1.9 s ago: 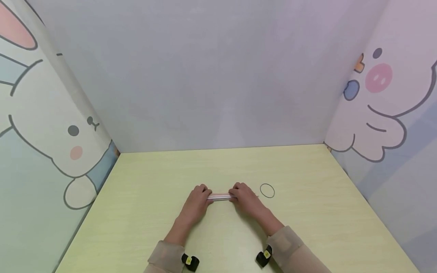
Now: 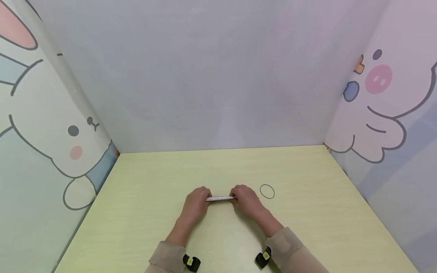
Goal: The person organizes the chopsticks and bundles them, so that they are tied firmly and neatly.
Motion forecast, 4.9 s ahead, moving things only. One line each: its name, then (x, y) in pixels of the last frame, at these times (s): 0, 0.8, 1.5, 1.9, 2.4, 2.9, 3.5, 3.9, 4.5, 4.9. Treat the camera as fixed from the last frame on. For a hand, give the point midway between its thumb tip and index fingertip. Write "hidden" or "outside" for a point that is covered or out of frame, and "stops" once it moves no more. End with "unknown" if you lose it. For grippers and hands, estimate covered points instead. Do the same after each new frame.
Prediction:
bunch of pastel chopsticks: (223, 198) (223, 199) (223, 198) (223, 198) (222, 196) (220, 195) (218, 192) (218, 193) (218, 195) (216, 192)
left hand: (211, 203) (210, 203) (208, 201) (207, 202) (209, 202) (203, 200) (201, 191) (200, 191) stops
right hand: (230, 203) (230, 203) (230, 201) (231, 200) (228, 198) (228, 198) (231, 194) (237, 184) (236, 188) (240, 188)

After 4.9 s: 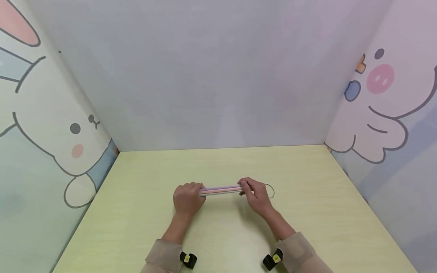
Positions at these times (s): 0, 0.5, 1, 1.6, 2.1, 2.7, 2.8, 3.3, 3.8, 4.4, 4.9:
bunch of pastel chopsticks: (216, 190) (218, 192) (219, 192) (219, 192) (218, 192) (218, 191) (217, 191) (217, 190) (217, 185) (219, 176) (217, 172)
dark blue elastic band: (268, 191) (268, 191) (268, 191) (268, 191) (267, 192) (266, 193) (264, 193) (264, 193) (259, 180) (251, 173) (243, 174)
left hand: (198, 190) (200, 190) (201, 191) (200, 192) (200, 193) (199, 192) (199, 191) (199, 191) (198, 186) (200, 175) (196, 171)
right hand: (241, 186) (241, 188) (246, 185) (264, 187) (271, 188) (270, 188) (270, 187) (270, 193) (264, 180) (257, 173) (247, 186)

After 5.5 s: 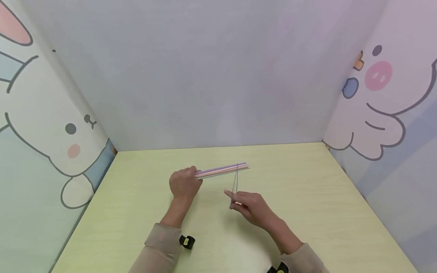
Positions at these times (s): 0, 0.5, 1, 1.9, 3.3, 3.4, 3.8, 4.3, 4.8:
bunch of pastel chopsticks: (215, 171) (216, 172) (218, 176) (216, 176) (217, 174) (215, 175) (218, 178) stops
dark blue elastic band: (236, 182) (241, 176) (243, 178) (241, 178) (240, 176) (240, 175) (246, 178) stops
right hand: (228, 203) (244, 184) (246, 182) (244, 188) (238, 184) (241, 185) (252, 181) (245, 183) (249, 183)

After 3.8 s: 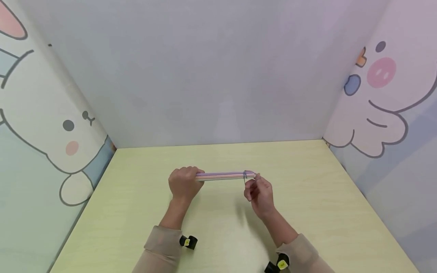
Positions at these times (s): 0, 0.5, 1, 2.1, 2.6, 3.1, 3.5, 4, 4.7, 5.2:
right hand: (253, 179) (246, 181) (250, 181) (246, 179) (241, 182) stops

